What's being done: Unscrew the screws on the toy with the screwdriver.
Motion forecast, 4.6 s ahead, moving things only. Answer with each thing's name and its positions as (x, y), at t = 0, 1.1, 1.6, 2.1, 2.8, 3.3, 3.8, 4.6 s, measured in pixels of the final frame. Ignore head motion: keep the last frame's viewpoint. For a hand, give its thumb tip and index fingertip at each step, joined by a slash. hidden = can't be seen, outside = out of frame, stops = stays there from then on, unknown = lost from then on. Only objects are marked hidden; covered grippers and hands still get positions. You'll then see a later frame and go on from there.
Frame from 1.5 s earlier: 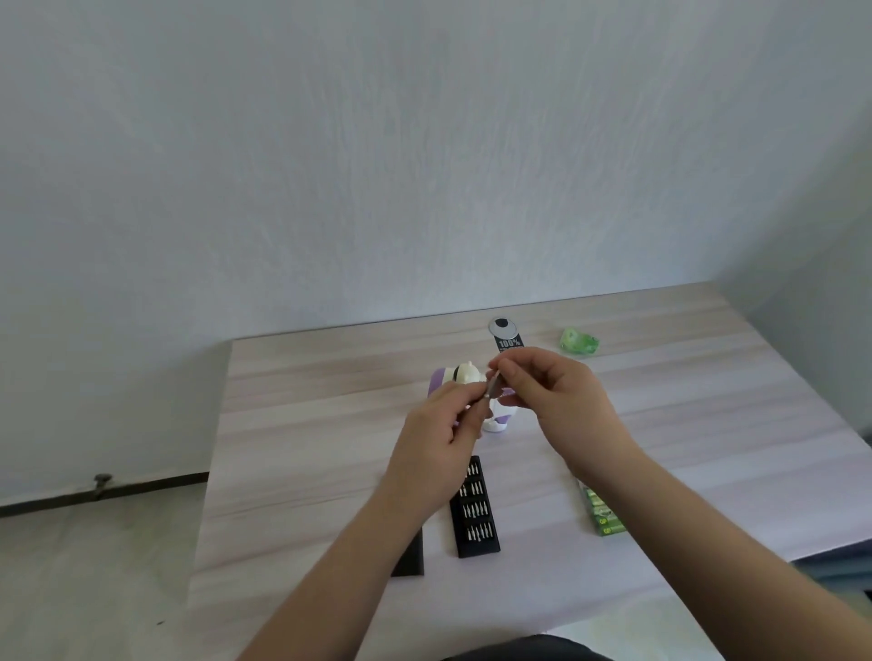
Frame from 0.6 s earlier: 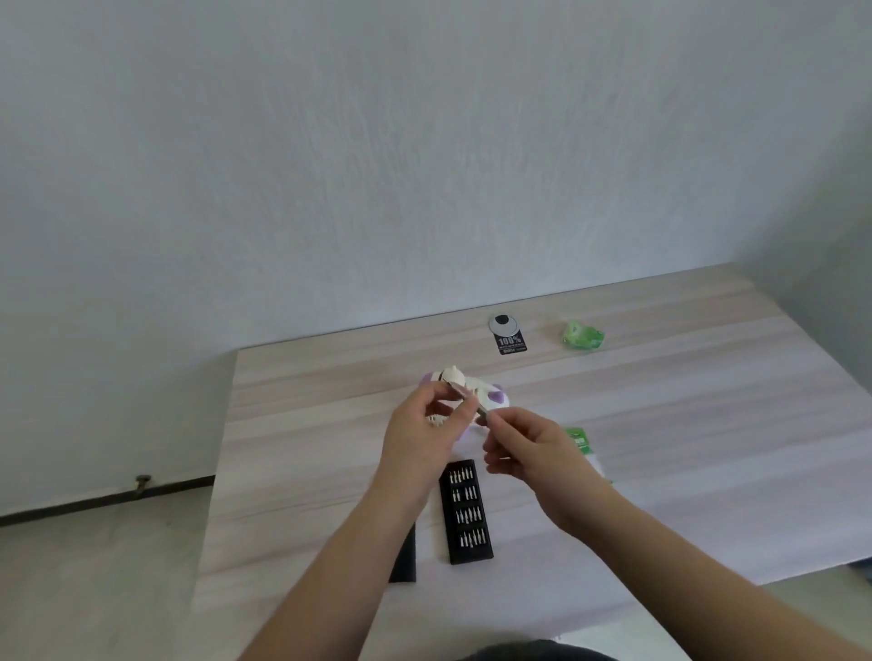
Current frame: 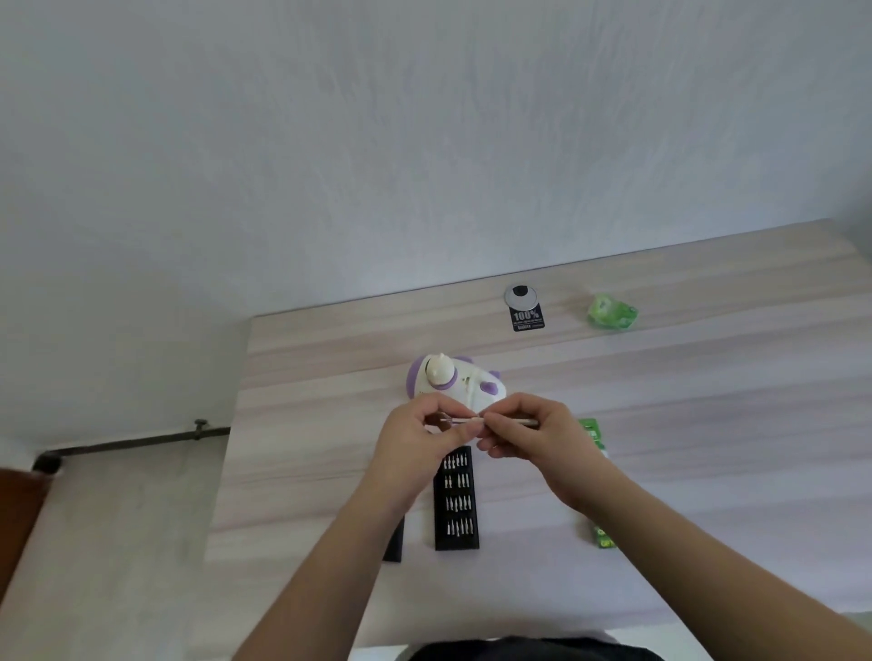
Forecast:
silver screwdriver: (490, 421) (487, 370) (492, 377) (488, 379) (470, 369) stops
left hand: (479, 424)/(470, 419) (471, 404)/(446, 358) stops
right hand: (487, 419)/(483, 422) (484, 375)/(480, 365) (489, 373)/(485, 382) (485, 375)/(484, 380) (479, 358)/(478, 365) (479, 359)/(471, 347) (475, 363)/(463, 350) (465, 364)/(468, 348)

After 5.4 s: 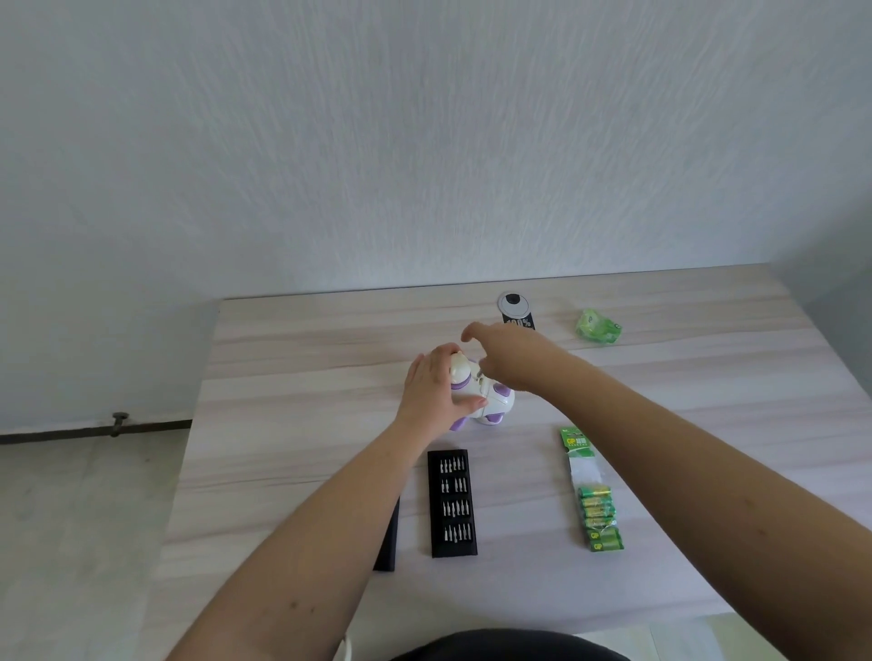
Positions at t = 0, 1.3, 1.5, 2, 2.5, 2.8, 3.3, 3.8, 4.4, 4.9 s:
silver screwdriver: (481, 373) (489, 368) (490, 367) (488, 371) (488, 370) (488, 370) (503, 360) (516, 371) (533, 390) (553, 423)
left hand: (484, 399)/(457, 352) (483, 390)/(460, 351) (482, 392)/(459, 351) (481, 394)/(458, 353) (482, 395)/(458, 353) (481, 395)/(457, 354) (484, 398)/(459, 356) (476, 373)/(469, 344) (497, 376)/(506, 375) (497, 400)/(504, 401)
right hand: (493, 360)/(468, 339) (505, 355)/(503, 358) (508, 362)/(495, 354) (490, 353)/(501, 362) (492, 363)/(490, 357) (497, 361)/(494, 353) (500, 358)/(498, 359) (520, 370)/(514, 370) (538, 390)/(533, 389) (554, 419)/(551, 422)

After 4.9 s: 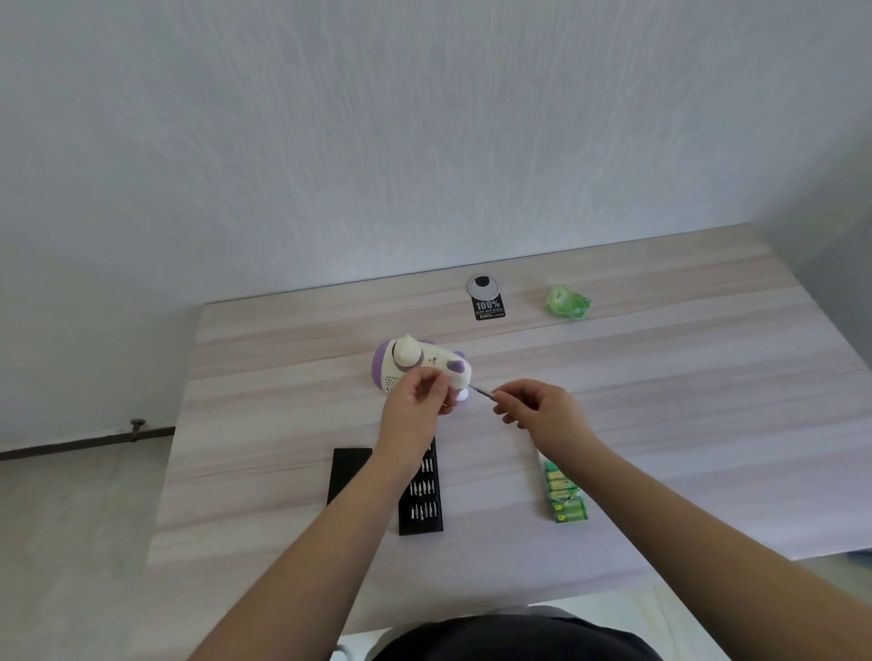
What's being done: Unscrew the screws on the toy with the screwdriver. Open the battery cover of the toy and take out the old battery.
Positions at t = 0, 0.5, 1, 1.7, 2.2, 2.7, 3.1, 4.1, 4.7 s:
silver screwdriver: (492, 397) (487, 467) (484, 465) (473, 470) stops
white and purple battery cover: (454, 365) (454, 365) (454, 365) (454, 365) (454, 365) (454, 365) (454, 365) (448, 356) (442, 351)
black screwdriver bit tray: (421, 488) (421, 488) (415, 466) (411, 470) (412, 477) (415, 484) stops
left hand: (442, 379)/(448, 379) (453, 475)/(455, 478) (459, 462)/(456, 461) (450, 475)/(444, 470) (450, 464)/(443, 463) (450, 457)/(444, 461) (420, 438)/(424, 445) (422, 393)/(412, 340) (423, 391)/(411, 336)
right hand: (496, 393)/(492, 396) (497, 469)/(484, 461) (492, 472)/(491, 470) (478, 473)/(481, 476) (477, 471)/(483, 481) (486, 468)/(490, 479) (490, 444)/(494, 466) (434, 353)/(440, 342) (432, 355)/(437, 344)

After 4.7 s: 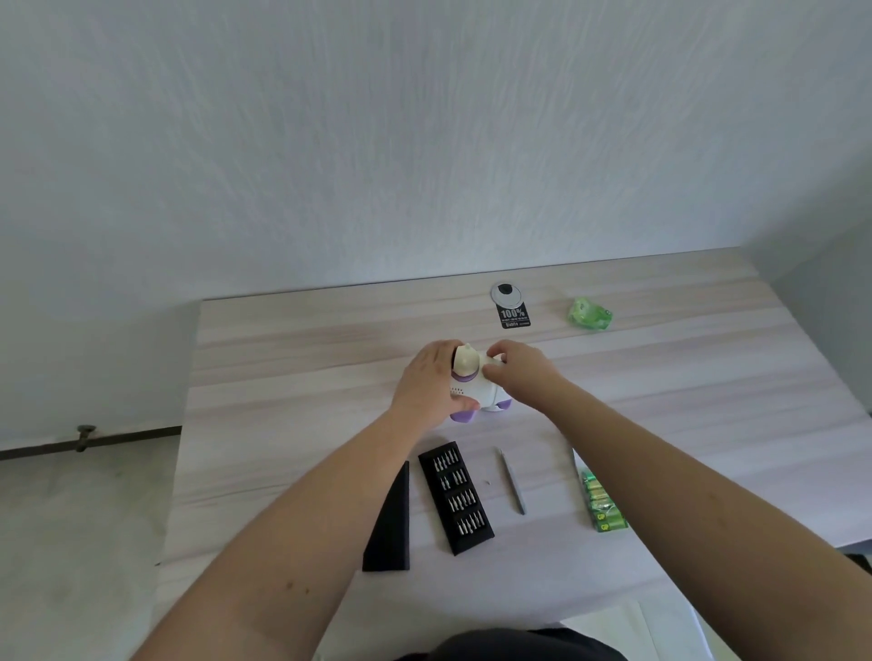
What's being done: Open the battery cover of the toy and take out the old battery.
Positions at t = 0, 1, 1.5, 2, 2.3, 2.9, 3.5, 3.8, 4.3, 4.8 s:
white and purple battery cover: (496, 363) (488, 362) (486, 361) (521, 372) (546, 393) (557, 396) (592, 411) (597, 410) (603, 409) (606, 412)
bunch of green batteries: hidden hidden hidden (502, 375) (502, 375) (502, 374) (504, 369) (519, 367) (516, 366) (504, 368)
left hand: (476, 403)/(461, 346) (476, 401)/(461, 344) (476, 402)/(462, 345) (478, 403)/(459, 342) (478, 405)/(459, 344) (477, 408)/(453, 348) (487, 404)/(457, 354) (497, 400)/(493, 351) (498, 407)/(490, 349) (479, 411)/(466, 353)
right hand: (489, 367)/(488, 355) (506, 377)/(496, 367) (500, 383)/(497, 376) (524, 369)/(521, 370) (562, 390)/(539, 381) (571, 396)/(571, 391) (599, 415)/(606, 407) (599, 417)/(606, 410) (614, 396)/(615, 382) (540, 373)/(521, 363)

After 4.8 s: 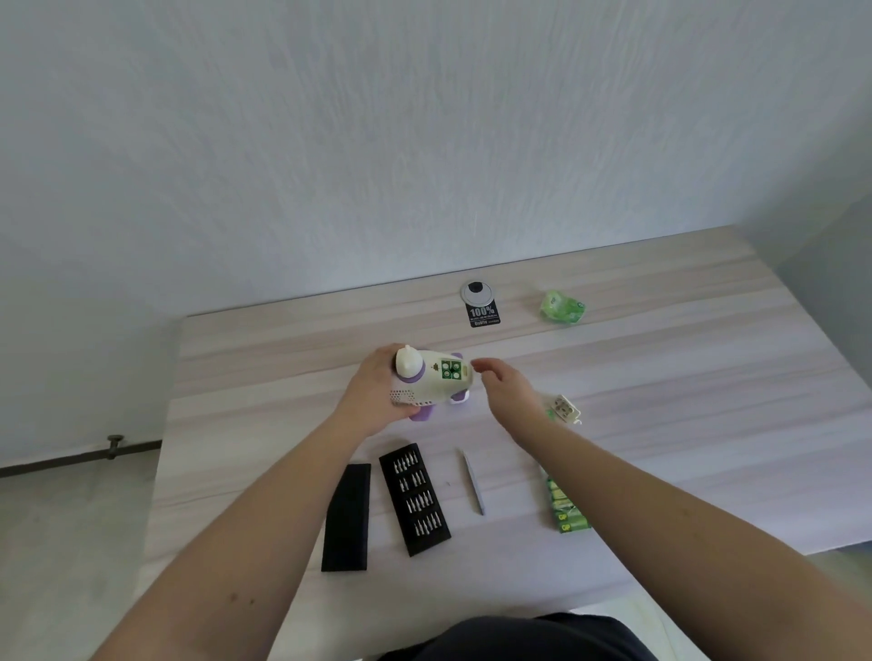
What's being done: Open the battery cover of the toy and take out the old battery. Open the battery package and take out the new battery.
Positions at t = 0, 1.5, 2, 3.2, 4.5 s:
white and purple toy: (425, 380) (475, 366) (504, 365) (477, 348) (449, 347)
bunch of green batteries: (451, 369) hidden hidden (506, 381) (511, 384)
left hand: (424, 413)/(416, 356) (491, 386)/(471, 308) (512, 387)/(512, 308) (499, 364)/(479, 286) (440, 372)/(419, 312)
right hand: (487, 373)/(472, 363) (484, 366)/(462, 365) (495, 378)/(482, 374) (509, 362)/(494, 363) (505, 340)/(492, 363)

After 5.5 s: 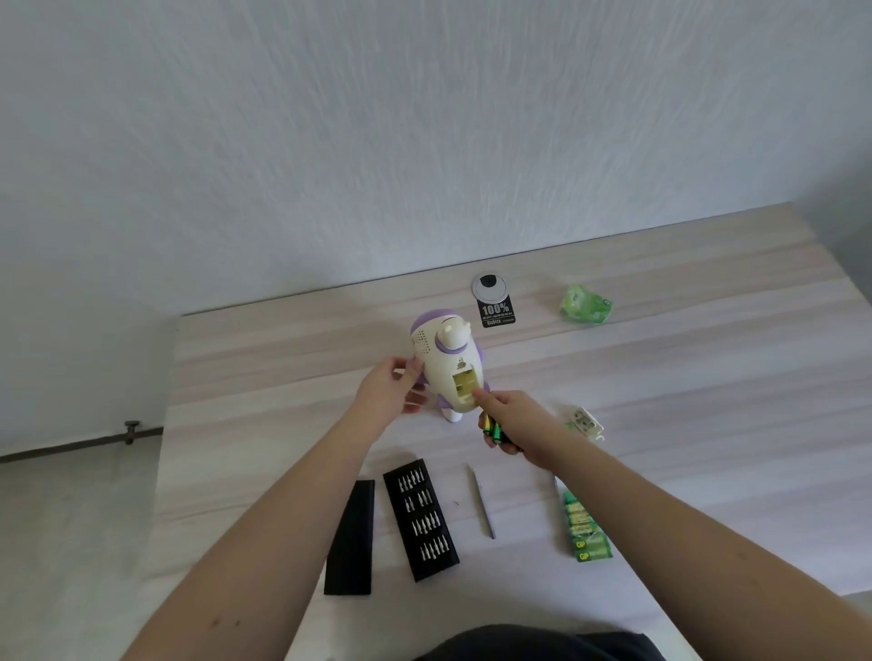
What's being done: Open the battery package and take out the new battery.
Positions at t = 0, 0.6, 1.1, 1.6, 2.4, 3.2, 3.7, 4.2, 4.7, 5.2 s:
bunch of green batteries: (493, 429) (478, 436) (518, 463) (513, 474) (504, 491) (508, 480) (507, 483) (508, 494) (504, 493) (518, 499)
left hand: (418, 359)/(414, 368) (404, 366)/(403, 370) (396, 437)/(414, 445) (458, 478)/(472, 481) (498, 510)/(480, 451) (509, 533)/(493, 454) (500, 492)/(510, 450) (491, 493)/(496, 464) (503, 504)/(490, 466) (515, 489)/(512, 468)
right hand: (474, 389)/(471, 413) (453, 397)/(453, 415) (508, 438)/(503, 443) (503, 464)/(507, 466) (493, 467)/(509, 457) (516, 478)/(507, 449) (514, 504)/(518, 463) (508, 515)/(520, 491) (511, 490)/(520, 463) (542, 487)/(538, 473)

